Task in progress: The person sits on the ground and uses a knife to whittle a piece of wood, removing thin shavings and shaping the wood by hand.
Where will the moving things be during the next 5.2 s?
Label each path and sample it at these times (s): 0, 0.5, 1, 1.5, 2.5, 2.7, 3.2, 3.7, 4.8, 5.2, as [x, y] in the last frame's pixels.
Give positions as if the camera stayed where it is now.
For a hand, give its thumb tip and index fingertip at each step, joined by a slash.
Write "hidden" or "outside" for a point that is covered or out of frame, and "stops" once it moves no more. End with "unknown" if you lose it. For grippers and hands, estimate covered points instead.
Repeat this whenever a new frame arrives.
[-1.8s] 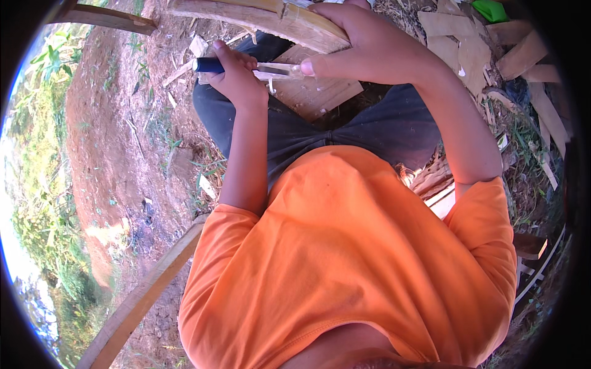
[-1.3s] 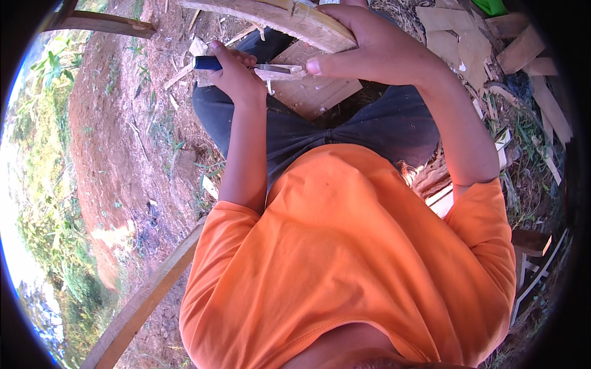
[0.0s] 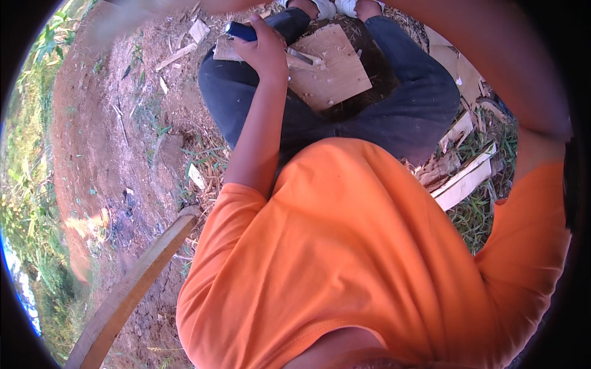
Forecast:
blue-handled knife: [270, 42] [271, 43] [277, 48] [289, 50] [356, 68] [361, 72] [359, 77] [359, 68] [351, 91] [335, 87]
yellowish wooden block: [139, 14] [179, 11] [225, 23] [258, 18] [370, 37] [381, 39] [378, 43] [377, 34] [361, 54] [346, 41]
pale whitish wooden block: [270, 57] [270, 57] [270, 57] [270, 57] [270, 57] [270, 57] [270, 57] [275, 57] [285, 88] [280, 91]
left hand: [256, 15]/[264, 26] [260, 17]/[264, 24] [267, 19]/[276, 34] [279, 20]/[284, 30] [289, 86]/[210, 20] [300, 180]/[252, 141] [279, 192]/[214, 146] [240, 49]/[228, 30] [309, 124]/[277, 108] [319, 117]/[289, 98]
right hand: [268, 9]/outside [261, 6]/outside [290, 5]/outside [312, 24]/[312, 4] [358, 75]/[351, 59] [365, 78]/[359, 63] [366, 84]/[360, 70] [360, 72]/[362, 59] [354, 99]/[353, 80] [343, 93]/[339, 75]

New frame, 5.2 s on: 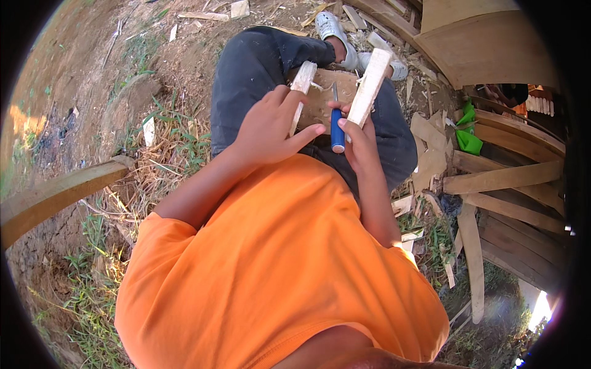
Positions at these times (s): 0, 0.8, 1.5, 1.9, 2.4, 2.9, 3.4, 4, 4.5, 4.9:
blue-handled knife: [336, 116] [338, 144] [331, 141] [327, 135] [325, 131] [310, 111] [300, 119] [309, 121] [308, 128] [307, 133]
yellowish wooden block: [368, 89] [366, 90] [373, 101] [368, 100] [359, 100] [352, 103] [355, 101] [347, 86] [339, 80] [335, 77]
left hand: [318, 129]/[302, 101] [333, 155]/[352, 143] [328, 141]/[337, 130] [327, 137]/[333, 125] [326, 130]/[330, 120] [319, 114]/[321, 100] [314, 131]/[307, 129] [318, 136]/[317, 131] [318, 145]/[319, 136] [317, 149]/[316, 139]
right hand: [340, 124]/[344, 109] [348, 114]/[343, 108] [358, 117]/[352, 118] [354, 115]/[349, 116] [345, 117]/[342, 114] [337, 120]/[335, 118] [337, 119]/[333, 117] [322, 103]/[319, 103] [312, 101]/[308, 95] [310, 98]/[307, 92]

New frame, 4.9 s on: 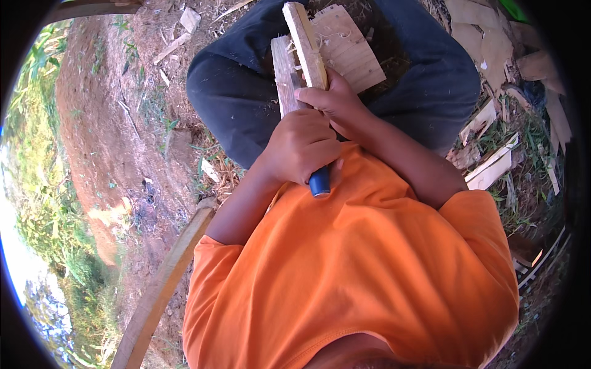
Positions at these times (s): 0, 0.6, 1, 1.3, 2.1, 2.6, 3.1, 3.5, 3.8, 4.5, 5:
blue-handled knife: [313, 152] [315, 121] [332, 157] [324, 148] [306, 116] [351, 138] [351, 124] [379, 96] [372, 105] [365, 106] [364, 104]
yellowish wooden block: [306, 48] [304, 29] [312, 54] [312, 45] [292, 25] [351, 43] [341, 52] stops
pale whitish wooden block: [285, 78] [285, 78] [285, 78] [285, 78] [285, 78] [285, 78] [285, 78] [285, 78] [313, 82] [322, 82] [322, 82]
left hand: [336, 160]/[325, 156] [335, 128]/[324, 127] [352, 162]/[344, 161] [345, 153]/[337, 151] [325, 120]/[319, 118] [379, 155]/[367, 152] [384, 152]/[379, 142] [356, 126]/[365, 88] [282, 65]/[288, 32] [303, 11]/[301, 4] [290, 6]/[309, 11]
right hand: [300, 90]/[297, 77] [294, 71]/[296, 58] [307, 97]/[304, 87] [304, 89]/[300, 79] [287, 67]/[287, 59] [340, 75]/[350, 63] [359, 74]/[353, 68] [379, 84]/[362, 79] [378, 125]/[370, 96] [373, 120]/[364, 102] [368, 114]/[360, 98]

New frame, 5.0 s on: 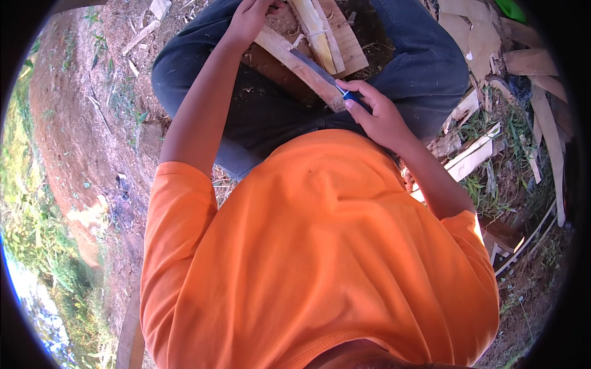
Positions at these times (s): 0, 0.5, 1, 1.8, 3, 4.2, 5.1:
blue-handled knife: [344, 91] [346, 96] [353, 93] [353, 99] [354, 100] [360, 104] [363, 109]
yellowish wooden block: [317, 32] [352, 73] stops
pale whitish wooden block: [298, 66] [298, 66] [306, 64] [308, 61] [305, 60] [305, 62] [313, 69]
left hand: outside [262, 49]/[232, 37] [287, 45]/[262, 29] [324, 80]/[291, 68] [324, 76]/[273, 52] [323, 76]/[287, 59] [325, 80]/[290, 57]
right hand: [348, 102]/[339, 84] [352, 108]/[341, 84] [359, 106]/[349, 84] [359, 115]/[352, 89] [359, 112]/[352, 91] [366, 116]/[358, 96] [368, 122]/[361, 102]

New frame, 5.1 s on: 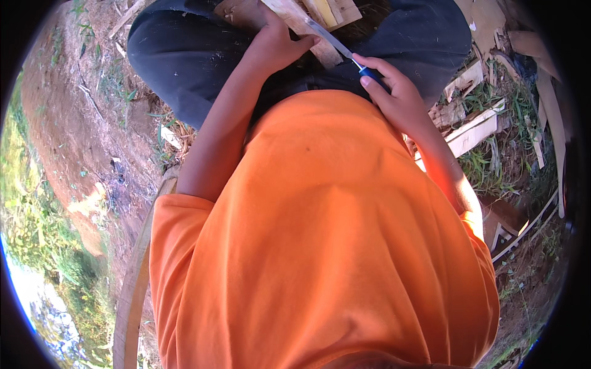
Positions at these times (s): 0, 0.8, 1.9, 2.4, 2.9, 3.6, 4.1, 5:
blue-handled knife: [358, 65] [328, 35] [341, 47] [335, 32] [331, 25] [321, 24] [336, 39] [333, 33]
pale whitish wooden block: [302, 26] [296, 18] [302, 23] [281, 4] stops
left hand: [316, 37]/[278, 16] [312, 35]/[276, 15] [310, 30]/[281, 7] [310, 23]/[276, 3] [308, 24]/outside [313, 22]/[263, 7] [312, 25]/[264, 4] [309, 18]/[261, 2]
right hand: [365, 79]/[355, 57] [333, 48]/[326, 28] [347, 59]/[341, 45] [337, 41]/[329, 25] [336, 33]/[325, 17] [328, 34]/[317, 15] [342, 50]/[332, 31] [335, 47]/[327, 25]

